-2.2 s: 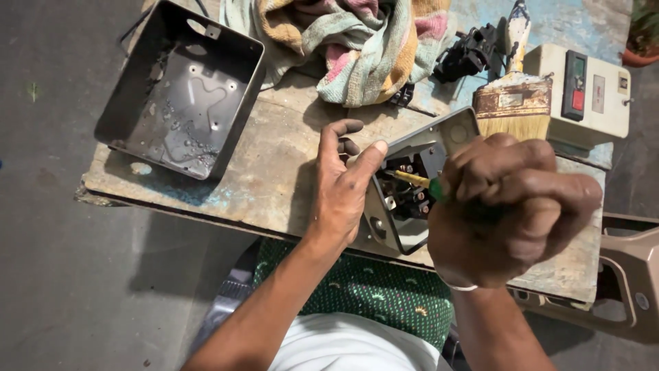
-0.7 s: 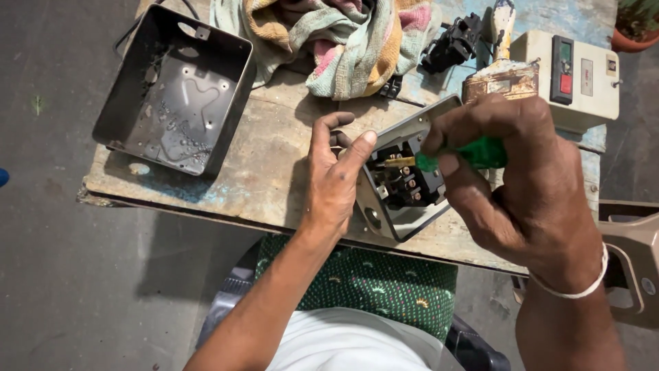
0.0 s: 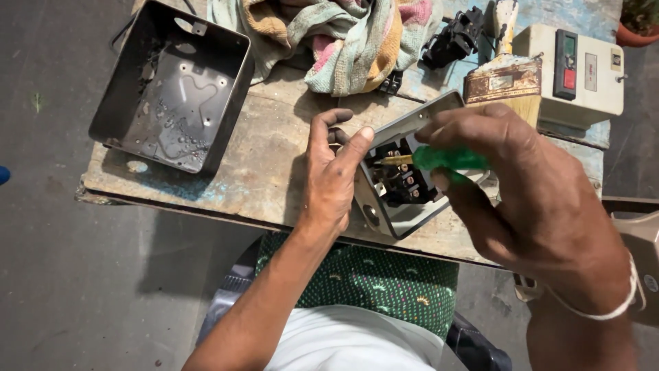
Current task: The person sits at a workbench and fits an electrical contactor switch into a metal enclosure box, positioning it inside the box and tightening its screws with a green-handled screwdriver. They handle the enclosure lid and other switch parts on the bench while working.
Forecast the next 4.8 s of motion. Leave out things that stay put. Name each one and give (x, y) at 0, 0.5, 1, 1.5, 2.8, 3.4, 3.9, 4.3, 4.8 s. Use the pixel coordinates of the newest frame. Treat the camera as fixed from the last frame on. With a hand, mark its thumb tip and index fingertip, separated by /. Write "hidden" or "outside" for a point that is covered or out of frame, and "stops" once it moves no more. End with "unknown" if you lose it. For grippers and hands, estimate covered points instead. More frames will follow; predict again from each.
right hand: (430, 173)/(439, 119) (413, 161)/(443, 128) (428, 164)/(445, 106) (424, 167)/(453, 118) (422, 175)/(441, 123) (415, 171)/(444, 135) (409, 165)/(442, 119) (417, 170)/(438, 122) (422, 176)/(442, 125)

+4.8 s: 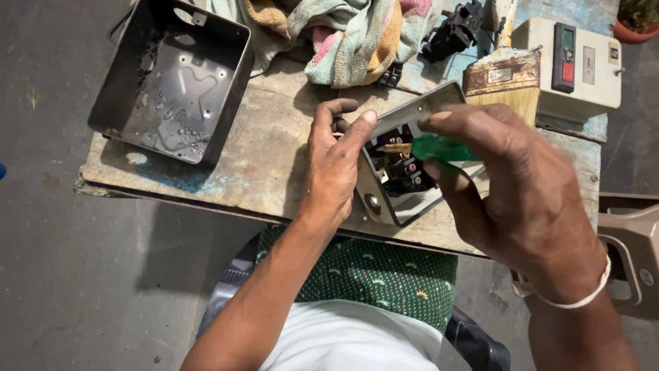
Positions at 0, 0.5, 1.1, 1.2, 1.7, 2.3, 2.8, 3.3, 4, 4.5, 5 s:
green-handled screwdriver: (427, 148) (406, 148) (410, 150) (411, 150) (410, 146) (410, 143) (409, 134) (411, 134) (404, 154) (407, 153) (381, 153)
left hand: (369, 116)/(358, 106) (360, 115)/(366, 117) (361, 125)/(375, 115) (362, 125)/(375, 117) (363, 125)/(377, 119) (364, 125)/(378, 119) (364, 124)/(378, 120) (365, 126)/(378, 120) (363, 127)/(377, 119) stops
right hand: (426, 163)/(450, 107) (399, 153)/(412, 102) (419, 161)/(427, 117) (417, 151)/(432, 110) (418, 147)/(449, 82) (409, 145)/(441, 95) (416, 137)/(419, 80) (413, 133)/(424, 88) (424, 155)/(407, 123) (428, 146)/(412, 116) (413, 135)/(425, 171)

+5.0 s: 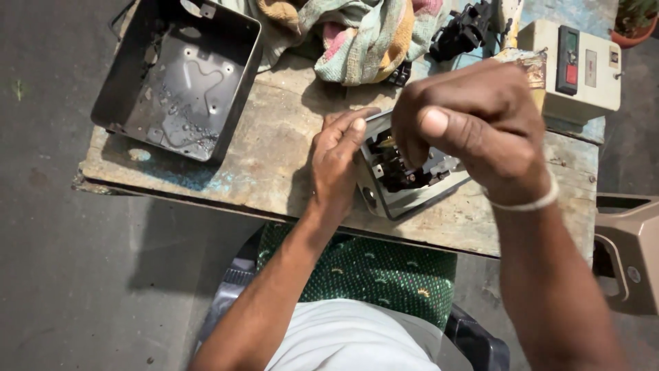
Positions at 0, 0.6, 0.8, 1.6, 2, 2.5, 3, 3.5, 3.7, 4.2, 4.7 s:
green-handled screwdriver: (396, 140) (396, 149) (398, 151) (408, 144) (416, 143) hidden hidden hidden (416, 128) (420, 133) (449, 134)
grey metal enclosure box with contactor: (414, 160) (412, 159) (412, 161) (409, 166) (420, 161) (430, 149) (429, 150) (428, 148) (422, 152) (426, 155) (429, 153)
left hand: (363, 121)/(377, 111) (368, 126)/(376, 110) (367, 137)/(375, 113) (394, 151)/(403, 138) (391, 150)/(402, 140) (381, 151)/(387, 142) (380, 149)/(387, 138) (381, 144)/(391, 133) (381, 143)/(390, 133) (381, 146)/(392, 137) (382, 147)/(386, 136)
right hand: (433, 121)/(438, 160) (454, 116)/(424, 138) (421, 137)/(421, 161) (444, 103)/(429, 140) (433, 114)/(417, 138) (416, 105)/(395, 140) (426, 89)/(397, 131) (438, 84)/(404, 119) (413, 84)/(405, 123) (417, 86)/(412, 125) (427, 94)/(402, 123)

